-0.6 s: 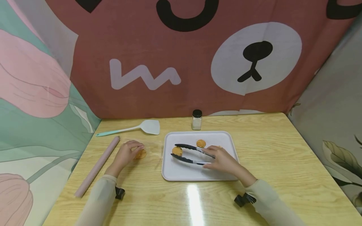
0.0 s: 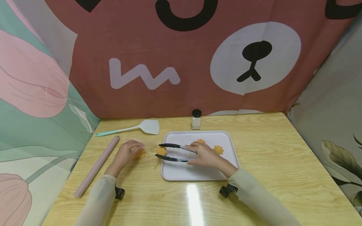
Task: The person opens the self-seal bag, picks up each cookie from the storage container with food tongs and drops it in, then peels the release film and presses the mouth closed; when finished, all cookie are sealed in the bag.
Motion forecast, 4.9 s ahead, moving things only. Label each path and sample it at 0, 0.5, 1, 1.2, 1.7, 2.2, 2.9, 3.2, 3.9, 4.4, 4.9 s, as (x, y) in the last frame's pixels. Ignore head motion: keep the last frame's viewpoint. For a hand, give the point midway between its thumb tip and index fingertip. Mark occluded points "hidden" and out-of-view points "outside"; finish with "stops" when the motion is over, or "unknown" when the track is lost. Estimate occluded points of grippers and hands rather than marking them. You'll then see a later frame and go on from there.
black-tipped metal tongs: (184, 154) (179, 153) (173, 153) (170, 152) (165, 151) (163, 151) (167, 154) (171, 155) (192, 154) (209, 150) (220, 150)
round golden cookie: (162, 151) (157, 151) (151, 152) (148, 151) (143, 151) stops
right hand: (187, 155) (181, 154) (174, 153) (171, 153) (165, 152) (163, 152) (169, 154) (174, 155) (195, 155) (213, 151) (223, 151)

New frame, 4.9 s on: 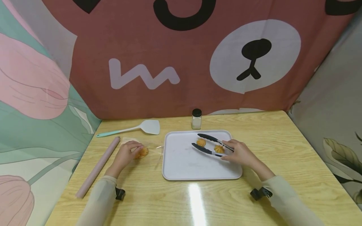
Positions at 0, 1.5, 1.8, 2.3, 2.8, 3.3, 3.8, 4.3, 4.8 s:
black-tipped metal tongs: (221, 149) (223, 151) (224, 151) (216, 150) (199, 153) (185, 154) (177, 153) (170, 154) (164, 153)
round swirl cookie: (201, 143) (201, 143) (202, 141) (193, 143) (176, 148) (162, 151) (154, 152) (147, 153) (144, 153)
right hand: (224, 150) (227, 152) (227, 152) (218, 153) (202, 155) (187, 156) (178, 154) (171, 154) (167, 153)

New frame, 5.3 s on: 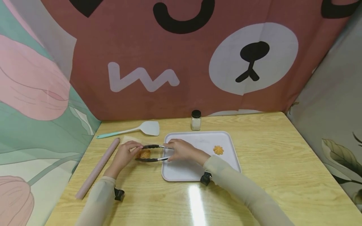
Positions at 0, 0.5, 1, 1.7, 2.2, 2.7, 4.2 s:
black-tipped metal tongs: (164, 153) (168, 151) (183, 151) (206, 149) (228, 152) (239, 155) (240, 159)
right hand: (167, 153) (171, 151) (186, 151) (209, 150) (232, 154) (244, 158) (245, 162)

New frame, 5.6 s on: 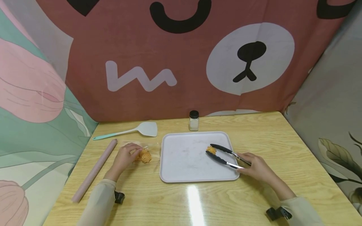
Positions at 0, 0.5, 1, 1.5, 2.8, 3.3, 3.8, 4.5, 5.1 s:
black-tipped metal tongs: (234, 160) (233, 158) (217, 155) (195, 154) (169, 155) (169, 154) (166, 154) (164, 153) (173, 155)
flower-shaped cookie: (212, 151) (210, 149) (194, 148) (171, 151) (148, 155) (147, 155) (145, 154) stops
right hand: (239, 162) (237, 162) (221, 157) (198, 156) (172, 156) (172, 155) (169, 154) (166, 154) (176, 155)

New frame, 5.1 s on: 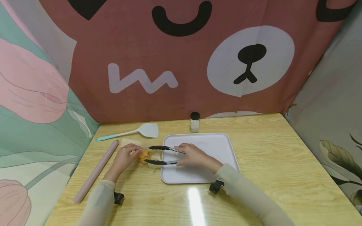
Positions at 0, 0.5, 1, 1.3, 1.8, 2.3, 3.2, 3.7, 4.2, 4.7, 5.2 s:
black-tipped metal tongs: (174, 156) (194, 158) (215, 157) (227, 155) (243, 152) (257, 152) (258, 156) stops
right hand: (177, 156) (197, 160) (219, 158) (232, 156) (249, 154) (260, 154) (261, 155) (260, 156) (260, 156) (238, 145) (181, 148)

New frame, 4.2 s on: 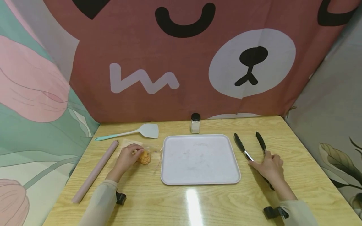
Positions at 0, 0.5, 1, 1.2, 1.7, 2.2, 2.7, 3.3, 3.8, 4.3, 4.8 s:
left hand: (145, 150) (143, 148) (143, 148) (143, 149) (142, 150) (145, 152) (153, 142) (157, 143) stops
right hand: (260, 158) (238, 147) (182, 149) (170, 149) (163, 148) (162, 149) (158, 144) (157, 141) stops

